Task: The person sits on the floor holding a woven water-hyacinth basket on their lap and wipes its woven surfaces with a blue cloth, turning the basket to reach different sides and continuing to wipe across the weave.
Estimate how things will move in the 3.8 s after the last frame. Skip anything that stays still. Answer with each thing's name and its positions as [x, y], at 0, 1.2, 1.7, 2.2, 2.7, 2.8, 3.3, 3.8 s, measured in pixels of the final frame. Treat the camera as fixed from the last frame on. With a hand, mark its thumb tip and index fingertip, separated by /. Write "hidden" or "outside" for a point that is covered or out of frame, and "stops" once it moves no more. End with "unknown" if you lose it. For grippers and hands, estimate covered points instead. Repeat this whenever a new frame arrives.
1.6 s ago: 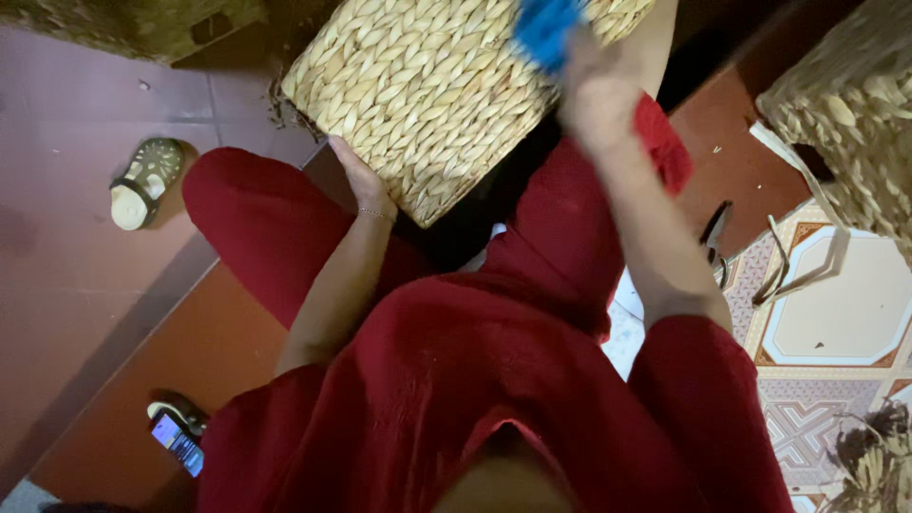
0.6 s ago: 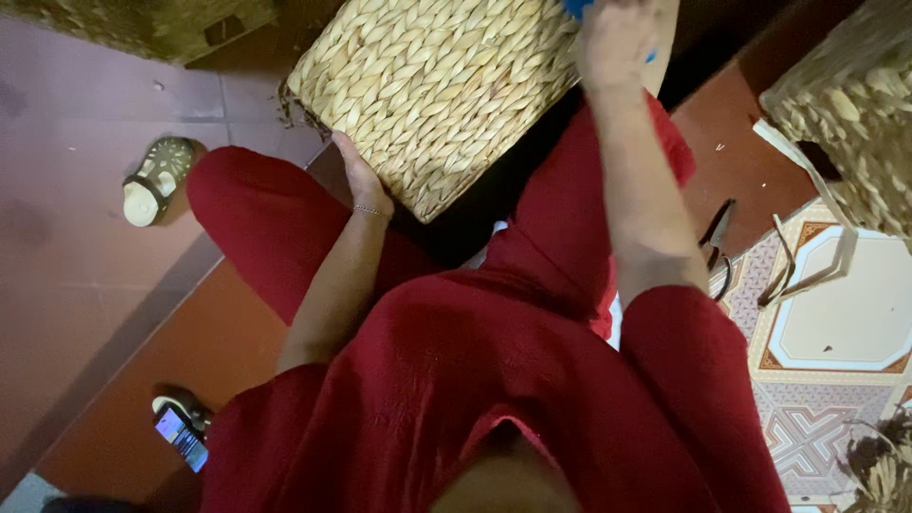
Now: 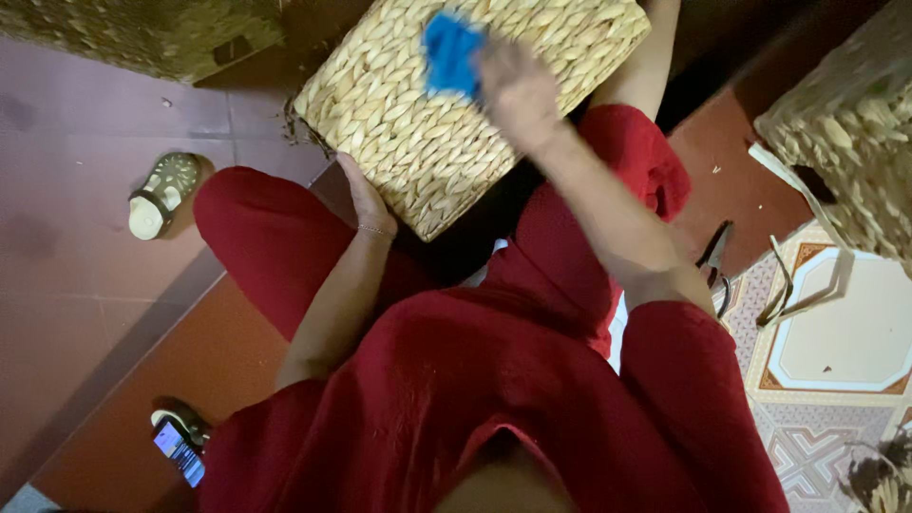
blue cloth: [456, 57] hidden [432, 178] [509, 72] [534, 67] [601, 49] [416, 181] [621, 45]
left hand: [333, 149]/[358, 138] [338, 159]/[372, 135] [336, 149]/[369, 129] [334, 148]/[368, 126] [334, 147]/[364, 128] [333, 149]/[364, 134] [333, 145]/[367, 127] [279, 80]/[277, 90]

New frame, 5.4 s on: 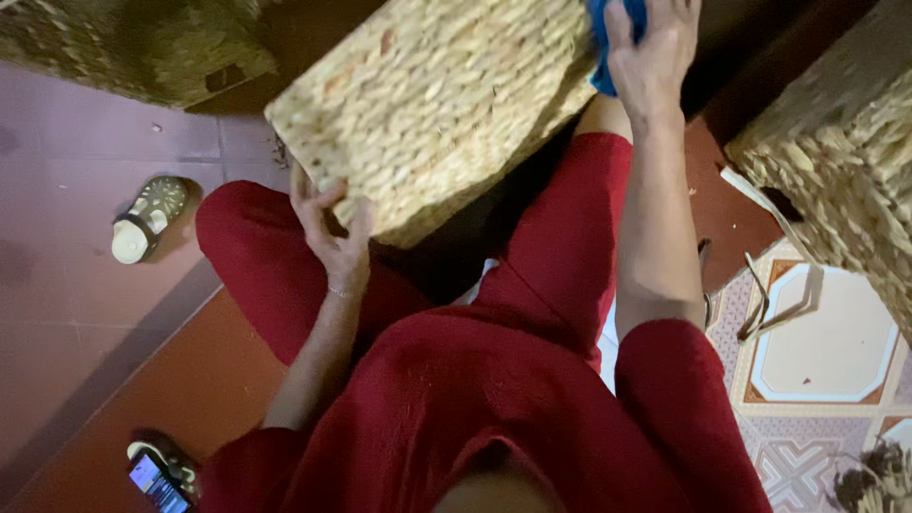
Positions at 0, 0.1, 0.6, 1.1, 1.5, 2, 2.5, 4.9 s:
woven water-hyacinth basket: [442, 107] [444, 107] [477, 114] [474, 115] [478, 111] [475, 108] [477, 114] [458, 125]
blue cloth: hidden [610, 41] [405, 192] [541, 47] [431, 105] [442, 44] [534, 41] hidden
left hand: [365, 199]/[340, 187] [379, 210]/[342, 190] [418, 260]/[367, 214] [450, 241]/[397, 176] [439, 246]/[387, 188] [440, 236]/[391, 183] [441, 243]/[384, 183] [328, 115]/[327, 142]

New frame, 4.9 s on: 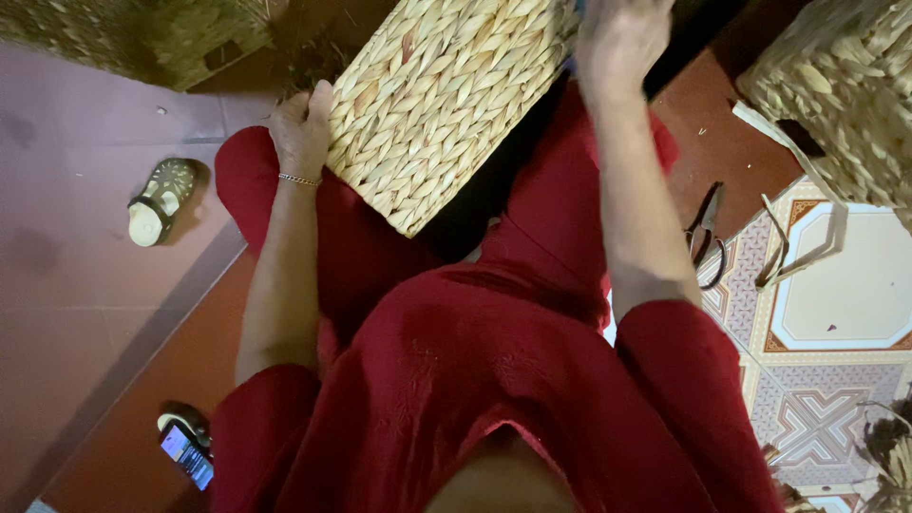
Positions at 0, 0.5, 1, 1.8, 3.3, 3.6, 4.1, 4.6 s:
blue cloth: hidden [401, 172] [493, 35] [575, 34] [400, 195] [607, 32] [377, 204] [566, 83]
left hand: [325, 83]/[327, 113] [325, 87]/[316, 117] [328, 79]/[333, 106] [337, 82]/[346, 105] [334, 87]/[341, 112] [335, 85]/[342, 113] [328, 92]/[337, 114] [323, 89]/[332, 104]

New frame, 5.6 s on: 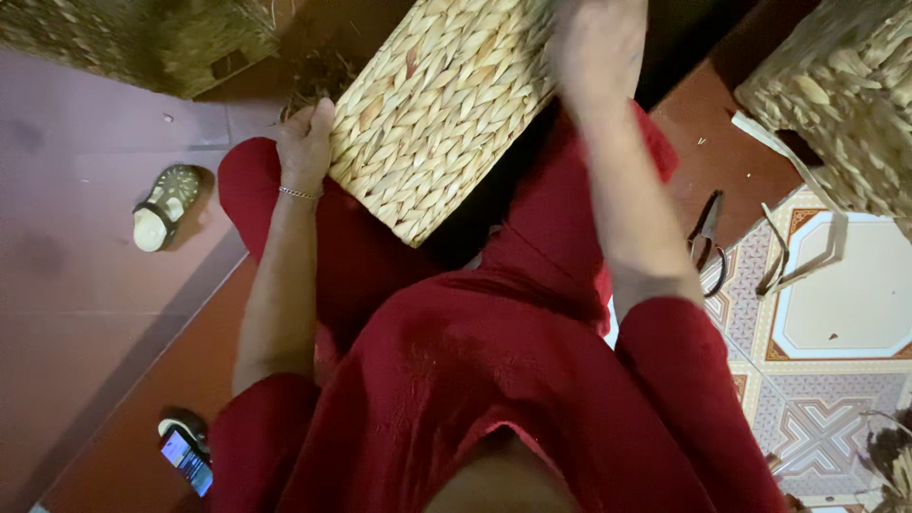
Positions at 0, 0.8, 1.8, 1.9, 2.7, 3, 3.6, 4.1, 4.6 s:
woven water-hyacinth basket: [459, 97] [453, 74] [497, 0] outside [565, 36] [572, 60] [553, 7] [551, 44] [542, 33]
blue cloth: hidden [640, 6] outside [642, 21] [504, 109] outside [425, 131] outside [501, 75]
left hand: [326, 103]/[339, 121] [297, 105]/[298, 129] outside outside [420, 43]/[430, 53] [439, 48]/[447, 59] outside/[408, 42] [418, 14]/[425, 46] outside/[397, 31]

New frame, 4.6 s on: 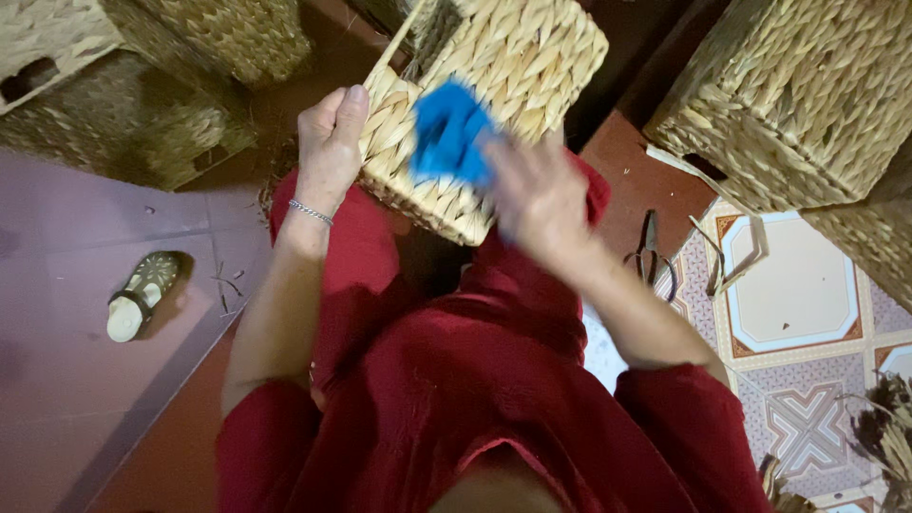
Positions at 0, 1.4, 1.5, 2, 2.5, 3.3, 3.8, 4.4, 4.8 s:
woven water-hyacinth basket: [482, 107] [482, 96] [480, 96] [483, 112] [481, 97] [488, 100] [503, 107] [494, 108] [475, 89]
blue cloth: [455, 137] [407, 154] [394, 192] outside [457, 120] [451, 151] [536, 56] [601, 4] [408, 196]
left hand: [357, 89]/[370, 116] [353, 98]/[366, 128] [350, 95]/[364, 126] [374, 104]/[384, 121] [359, 85]/[377, 106] [367, 91]/[371, 124] [403, 104]/[404, 137] [397, 105]/[396, 135] [350, 87]/[358, 121]
right hand: [489, 180]/[489, 137] [464, 201]/[442, 160] [443, 237]/[414, 198] [551, 28]/outside [509, 153]/[493, 115] [489, 197]/[487, 151] [547, 117]/[562, 75] [594, 39]/outside [455, 235]/[437, 196]

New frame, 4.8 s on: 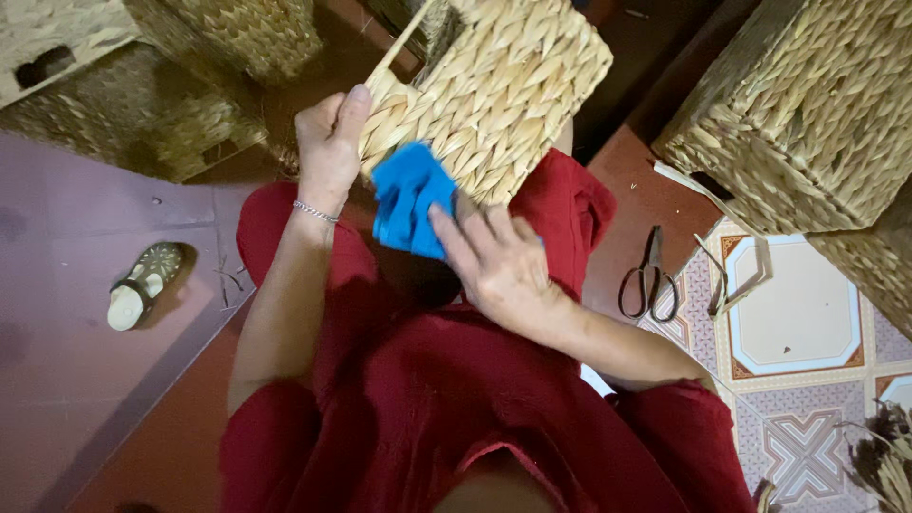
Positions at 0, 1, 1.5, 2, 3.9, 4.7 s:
woven water-hyacinth basket: [487, 100] [477, 108] [451, 129] [351, 158] [442, 193] [432, 200]
blue cloth: [415, 202] [450, 153] [600, 68] [418, 195] [454, 145] hidden
left hand: [364, 91]/[370, 125] [354, 96]/[363, 129] [327, 127]/[344, 143] [266, 24]/[260, 83] [326, 211]/[326, 248] [321, 213]/[318, 249]
right hand: [460, 244]/[444, 204] [488, 200]/[485, 161] [610, 71]/[608, 56] [460, 225]/[460, 185] [455, 184]/[471, 138] unknown

